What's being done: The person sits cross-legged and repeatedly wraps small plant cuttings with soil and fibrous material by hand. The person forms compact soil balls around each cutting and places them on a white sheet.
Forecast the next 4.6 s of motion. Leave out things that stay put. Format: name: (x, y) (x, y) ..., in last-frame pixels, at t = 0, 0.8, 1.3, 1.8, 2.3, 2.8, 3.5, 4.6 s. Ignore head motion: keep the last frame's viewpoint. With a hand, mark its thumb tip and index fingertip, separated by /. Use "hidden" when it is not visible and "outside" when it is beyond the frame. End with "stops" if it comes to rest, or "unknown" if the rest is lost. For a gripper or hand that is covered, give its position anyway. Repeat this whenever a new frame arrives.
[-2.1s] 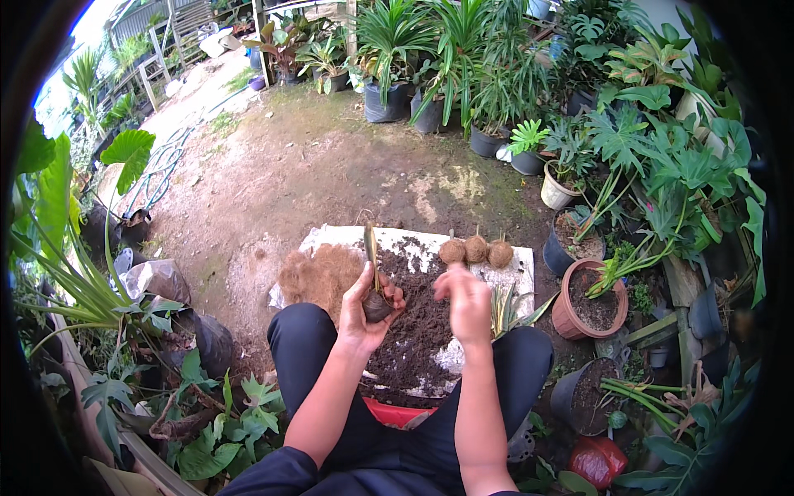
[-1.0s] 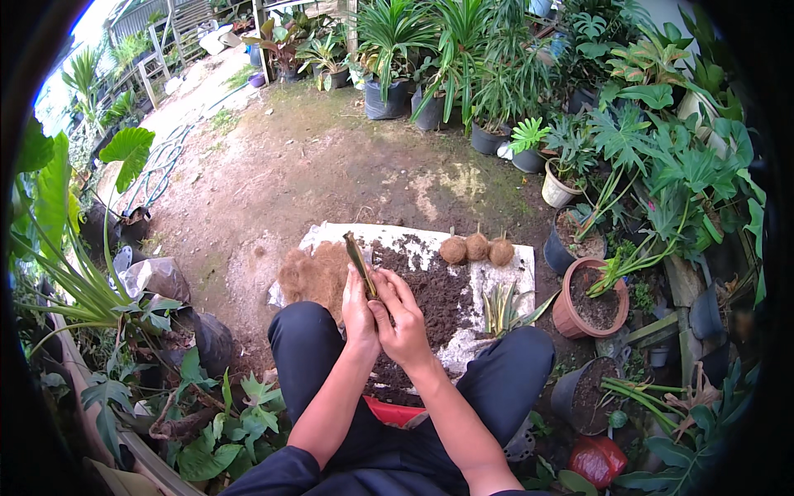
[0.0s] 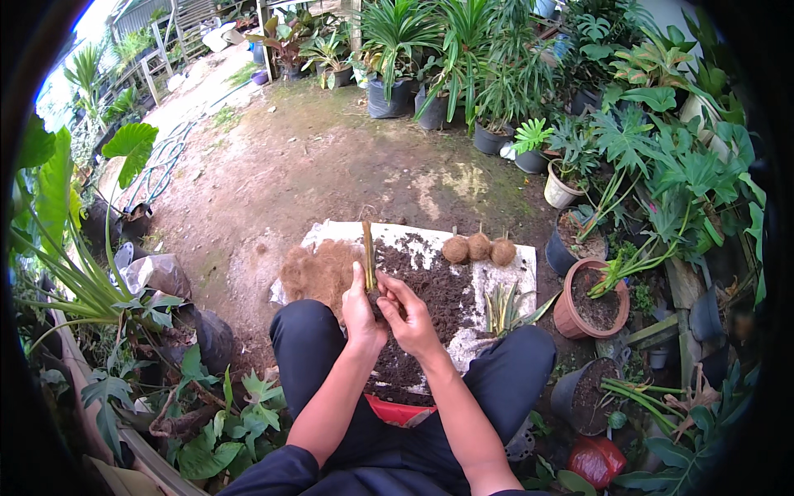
left hand: (352, 263)/(373, 278) (358, 265)/(383, 278) (368, 287)/(386, 284) (367, 285)/(387, 283) (354, 269)/(378, 283) (349, 270)/(383, 279) (383, 280)/(383, 283) (348, 280)/(366, 287)
right hand: (380, 300)/(379, 274) (379, 304)/(377, 284) (386, 299)/(383, 273) (386, 297)/(386, 268) (376, 300)/(374, 273) (378, 306)/(374, 273) (419, 367)/(439, 364) (392, 361)/(388, 355)

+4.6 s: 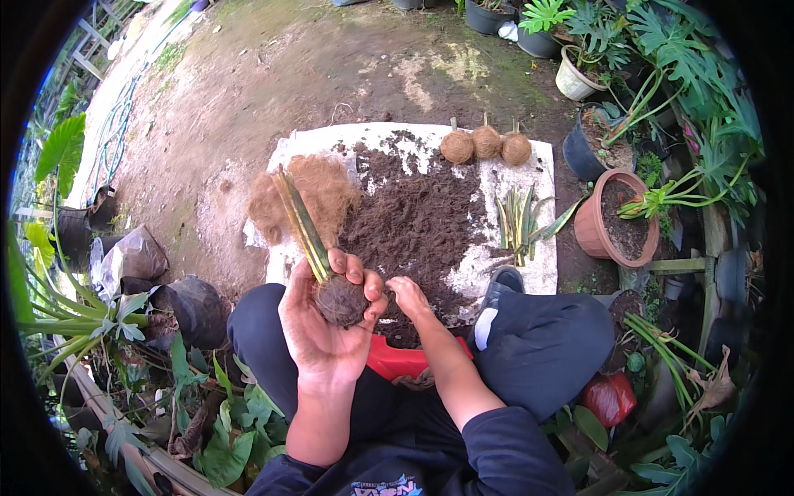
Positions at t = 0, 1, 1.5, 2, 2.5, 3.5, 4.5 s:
snake plant cutting with soil ball: (329, 279) (336, 281) (337, 282) (344, 280) (378, 254) (383, 226) (389, 226)
left hand: (304, 258)/(334, 267) (310, 258)/(341, 267) (312, 257)/(343, 267) (314, 249)/(348, 254) (347, 226)/(390, 235) (360, 218)/(384, 208) (344, 218)/(391, 212)
right hand: (394, 289)/(390, 282) (390, 301)/(403, 279) (385, 316)/(377, 289) (398, 304)/(393, 300) (403, 240)/(395, 240) (384, 252)/(369, 228) (376, 268)/(380, 255)

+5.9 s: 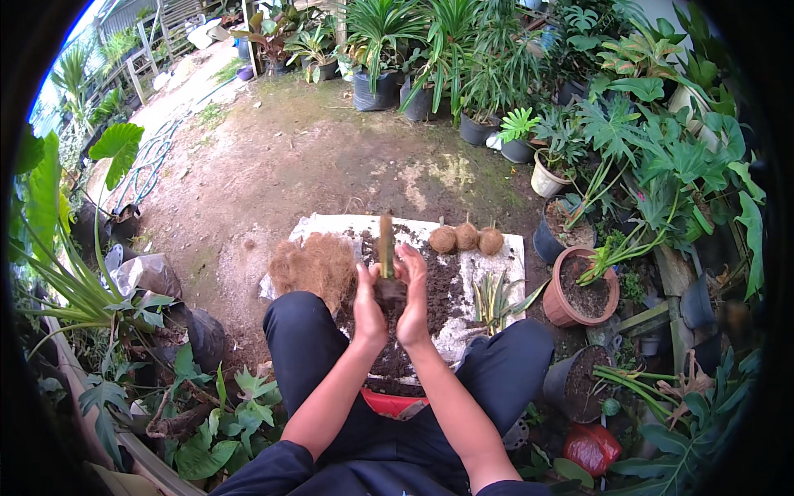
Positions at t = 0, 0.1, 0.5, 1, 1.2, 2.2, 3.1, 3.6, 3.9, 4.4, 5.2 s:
snake plant cutting with soil ball: (387, 275) (411, 280) (413, 277) (377, 280) (382, 281) (406, 265) (427, 285) (415, 298) (413, 291) (371, 272) (369, 278)
left hand: (363, 268)/(391, 264) (396, 280)/(402, 268) (399, 283)/(410, 263) (365, 278)/(368, 266) (364, 276)/(371, 265) (369, 269)/(396, 272) (416, 292)/(418, 263) (387, 296)/(391, 260) (386, 284)/(380, 264) (359, 268)/(374, 260) (350, 268)/(373, 275)
right hand: (418, 274)/(397, 253) (444, 264)/(402, 258) (436, 262)/(403, 274) (385, 280)/(371, 269) (384, 282)/(372, 265) (382, 290)/(383, 282) (433, 261)/(417, 273) (431, 265)/(394, 272) (424, 266)/(407, 296) (397, 273)/(387, 253) (371, 291)/(365, 267)

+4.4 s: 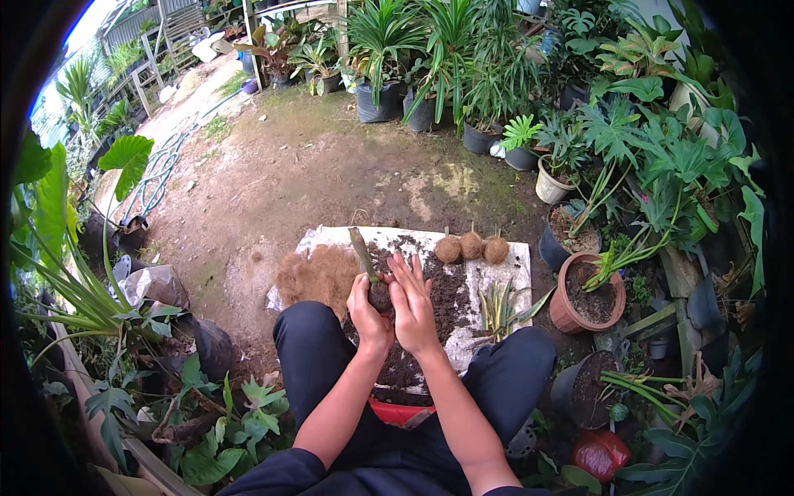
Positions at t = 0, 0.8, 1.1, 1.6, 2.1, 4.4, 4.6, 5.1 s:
snake plant cutting with soil ball: (375, 283) (373, 289) (370, 293) (368, 293) (381, 293) (383, 283) (402, 294) (426, 304)
left hand: (363, 279)/(378, 271) (354, 280)/(376, 286) (358, 290)/(375, 284) (352, 277)/(376, 283) (369, 288)/(384, 279) (349, 276)/(387, 283) (392, 281)/(401, 273) (428, 310)/(429, 300)
right hand: (399, 283)/(390, 264) (374, 302)/(368, 278) (379, 299)/(374, 266) (381, 293)/(377, 266) (389, 290)/(387, 267) (376, 305)/(384, 282) (428, 271)/(396, 268) (442, 270)/(429, 290)

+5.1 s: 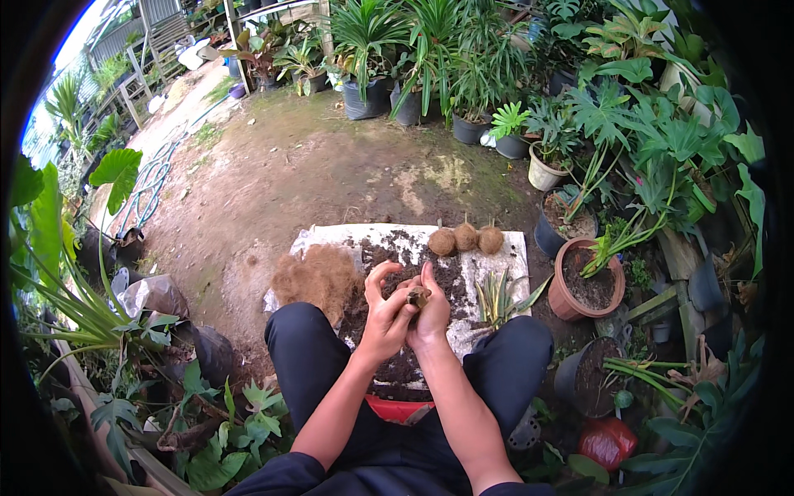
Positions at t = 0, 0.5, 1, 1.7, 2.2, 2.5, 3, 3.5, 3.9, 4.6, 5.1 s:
snake plant cutting with soil ball: (417, 299) (413, 315) (358, 285) (358, 287) (350, 295) (333, 305) (319, 301) (328, 300) (331, 301) (349, 298) (351, 296)
left hand: (418, 305)/(419, 295) (416, 315)/(429, 296) (326, 273)/(359, 267) (369, 274)/(371, 276) (354, 288)/(342, 271) (339, 302)/(322, 278) (307, 294)/(319, 288) (316, 292)/(329, 288) (319, 291)/(333, 288) (337, 288)/(351, 283) (339, 287)/(353, 284)
right hand: (432, 264)/(419, 284) (419, 263)/(405, 286) (388, 284)/(369, 263) (377, 285)/(370, 267) (416, 323)/(419, 326) (396, 369)/(417, 359) (364, 365)/(370, 340) (380, 370)/(373, 361) (392, 358)/(388, 347) (395, 369)/(410, 359) (388, 356)/(387, 354)

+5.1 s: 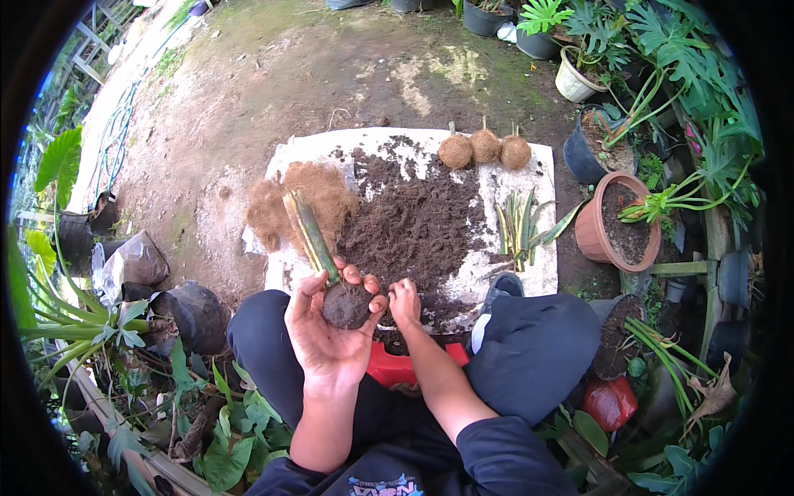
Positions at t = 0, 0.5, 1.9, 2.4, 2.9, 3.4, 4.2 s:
snake plant cutting with soil ball: (337, 286) (333, 290) hidden (324, 297) (335, 289) (338, 293) (353, 282)
right hand: (392, 293)/(390, 289) (370, 314)/(370, 288) (406, 320)/(393, 312) (394, 288)/(382, 278) (392, 308)/(379, 296) (405, 293)/(400, 276) (391, 297)/(386, 294)

